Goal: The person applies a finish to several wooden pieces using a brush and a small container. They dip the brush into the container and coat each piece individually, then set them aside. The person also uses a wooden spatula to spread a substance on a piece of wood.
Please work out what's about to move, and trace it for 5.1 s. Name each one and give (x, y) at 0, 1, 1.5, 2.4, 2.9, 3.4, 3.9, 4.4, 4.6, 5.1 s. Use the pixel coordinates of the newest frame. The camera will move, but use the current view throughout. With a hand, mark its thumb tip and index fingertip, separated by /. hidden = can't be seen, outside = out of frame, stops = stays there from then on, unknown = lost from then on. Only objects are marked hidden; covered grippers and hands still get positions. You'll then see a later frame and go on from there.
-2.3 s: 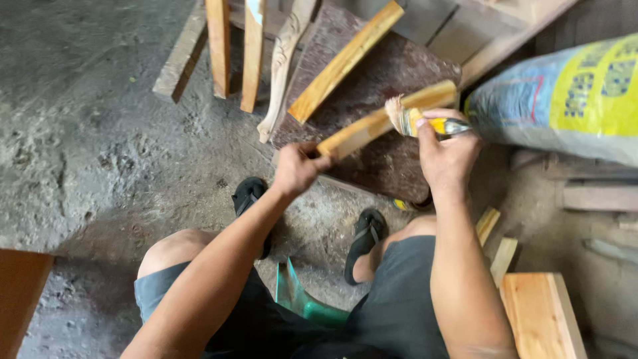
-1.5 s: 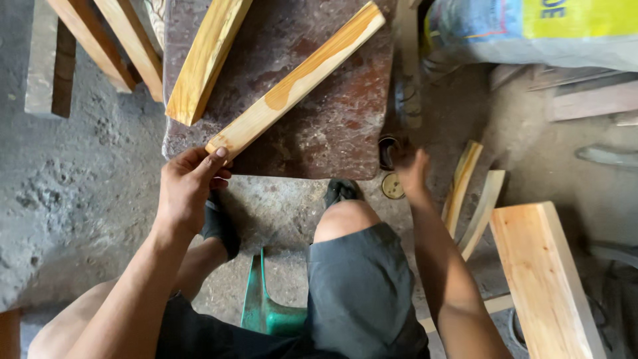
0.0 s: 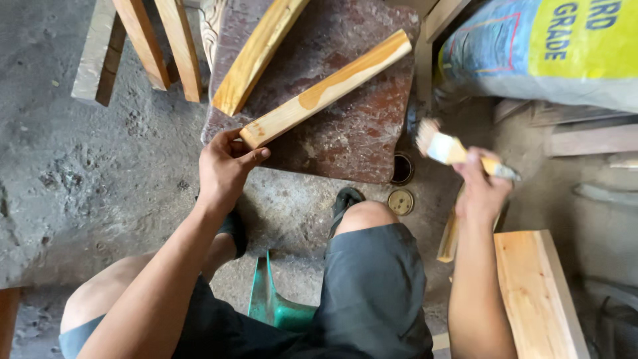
yellow-handled paintbrush: (463, 156) (285, 134) (305, 127) (426, 71) (368, 116) (333, 124) (289, 139) (269, 147) (373, 85) (389, 85)
curved orange-toned wooden piece: (327, 91) (309, 91) (311, 92) (324, 96) (329, 101) (337, 98) (341, 95) (346, 94) (341, 103) (342, 99)
left hand: (266, 150)/(252, 132) (245, 144)/(240, 129) (247, 145)/(244, 136) (250, 144)/(250, 134) (262, 146)/(259, 141) (268, 147)/(265, 154) (270, 158)/(260, 131) (270, 159)/(264, 134) (270, 158)/(262, 135) (274, 155)/(263, 131)
right hand: (471, 156)/(477, 152) (294, 132)/(296, 120) (310, 121)/(313, 110) (416, 75)/(421, 69) (362, 120)/(365, 108) (329, 122)/(334, 116) (291, 135)/(299, 132) (274, 140)/(282, 135) (342, 83)/(358, 86) (389, 71)/(390, 77)

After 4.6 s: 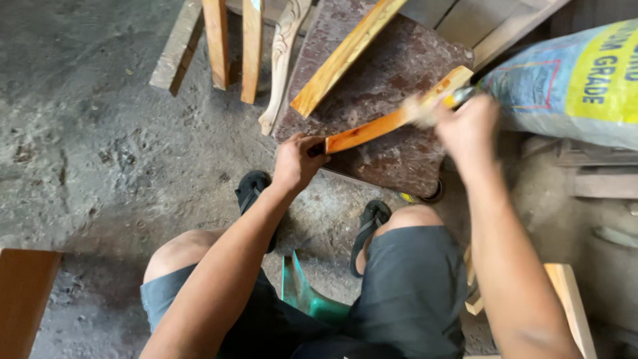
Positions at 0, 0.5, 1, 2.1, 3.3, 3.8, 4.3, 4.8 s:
yellow-handled paintbrush: (440, 105) (451, 107) (469, 89) (396, 129) (368, 111) (350, 147) (441, 74) (466, 56)
curved orange-toned wooden piece: (399, 118) (396, 116) (398, 116) (388, 102) (391, 95) (390, 99) (384, 108) (387, 106)
right hand: (413, 100)/(425, 104) (454, 95)/(453, 100) (468, 87)/(467, 82) (396, 128)/(399, 122) (353, 116)/(362, 120) (377, 137)/(361, 137) (421, 76)/(432, 82) (466, 59)/(469, 49)

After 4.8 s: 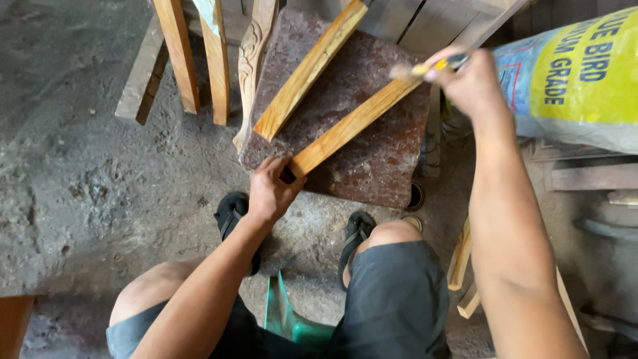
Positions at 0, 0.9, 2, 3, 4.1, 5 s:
yellow-handled paintbrush: (429, 69) (400, 113) (520, 274) (461, 322) (474, 165) (495, 193)
curved orange-toned wooden piece: (359, 120) (348, 111) (343, 98) stops
curved yellowish streaked wooden piece: (460, 251) (460, 251) (460, 251) (499, 254) (373, 75) (360, 117)
left hand: (303, 179)/(293, 160) (292, 160)/(299, 176) (345, 180)/(329, 175) (364, 193)/(369, 174) (381, 132)/(370, 128) (322, 194)/(310, 182)
right hand: (428, 71)/(430, 61) (394, 112)/(398, 107) (533, 263)/(533, 267) (477, 289)/(472, 283) (455, 158)/(462, 153) (500, 179)/(497, 179)

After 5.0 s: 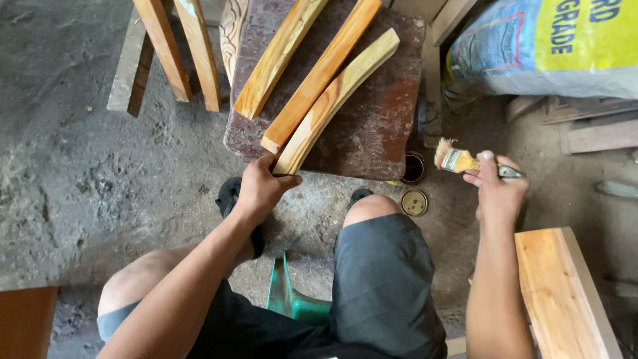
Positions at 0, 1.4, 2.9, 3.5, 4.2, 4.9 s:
yellow-handled paintbrush: (477, 164) (341, 108) (261, 162) (328, 119) (335, 114) (395, 61)
curved yellowish streaked wooden piece: (332, 97) (334, 96) (339, 97) (332, 109) (334, 108) (337, 110)
left hand: (299, 178)/(287, 168) (280, 155)/(284, 150) (280, 170)/(269, 153) (277, 169)/(267, 151) (278, 171)/(268, 156) (278, 175)/(268, 156)
right hand: (480, 148)/(478, 149) (329, 124)/(327, 114) (264, 156)/(276, 157) (345, 110)/(341, 104) (348, 105)/(342, 92) (392, 81)/(386, 70)

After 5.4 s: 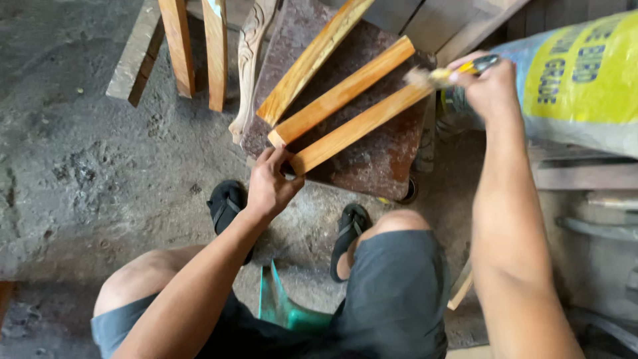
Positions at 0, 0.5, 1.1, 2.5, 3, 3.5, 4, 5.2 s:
yellow-handled paintbrush: (451, 74) (401, 132) (379, 151) (416, 134) (486, 145) (454, 110) (466, 94) (375, 150)
curved yellowish streaked wooden piece: (363, 124) (361, 145) (362, 150) (367, 144) (374, 144) (371, 144) (369, 144) (358, 138)
left hand: (301, 178)/(294, 161) (295, 175)/(291, 155) (295, 185)/(294, 158) (303, 185)/(296, 161) (310, 184)/(301, 159) (307, 180)/(302, 160) (307, 186)/(295, 168) (288, 168)/(281, 149)
right hand: (446, 83)/(449, 75) (408, 131)/(412, 125) (354, 152)/(355, 151) (406, 137)/(408, 136) (482, 145)/(487, 141) (445, 112)/(446, 110) (451, 104)/(453, 100) (379, 159)/(380, 149)

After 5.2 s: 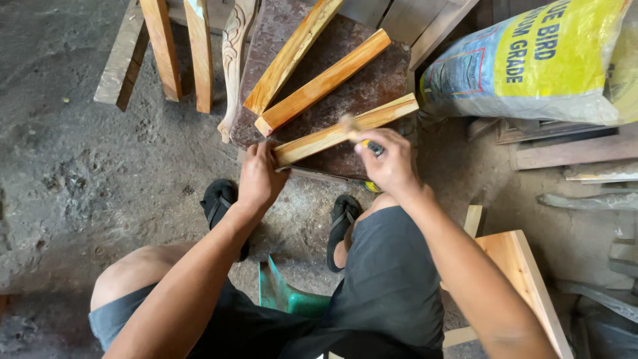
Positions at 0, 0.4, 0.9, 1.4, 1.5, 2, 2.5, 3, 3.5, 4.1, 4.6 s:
yellow-handled paintbrush: (362, 138) (342, 152) (319, 157) (342, 157) (356, 138) (360, 136) (400, 103) (420, 68) (419, 78) (474, 186) (484, 265)
curved yellowish streaked wooden piece: (345, 131) (349, 127) (350, 124) (347, 130) (347, 124) (350, 122) (348, 120) (348, 114) (348, 112) (335, 69) (317, 73)
left hand: (282, 164)/(274, 147) (286, 162)/(279, 152) (289, 162)/(281, 149) (286, 158)/(280, 150) (286, 159)/(280, 149) (295, 158)/(285, 152) (298, 160)/(289, 156) (298, 159)/(288, 155) (304, 161)/(292, 157) (265, 89)/(260, 98) (262, 130)/(253, 113)
right hand: (366, 146)/(366, 137) (339, 157)/(339, 148) (328, 158)/(328, 150) (347, 148)/(349, 139) (360, 140)/(359, 132) (370, 131)/(372, 126) (406, 88)/(410, 92) (414, 68)/(414, 71) (395, 78)/(397, 89) (471, 183)/(472, 182) (470, 261)/(478, 264)

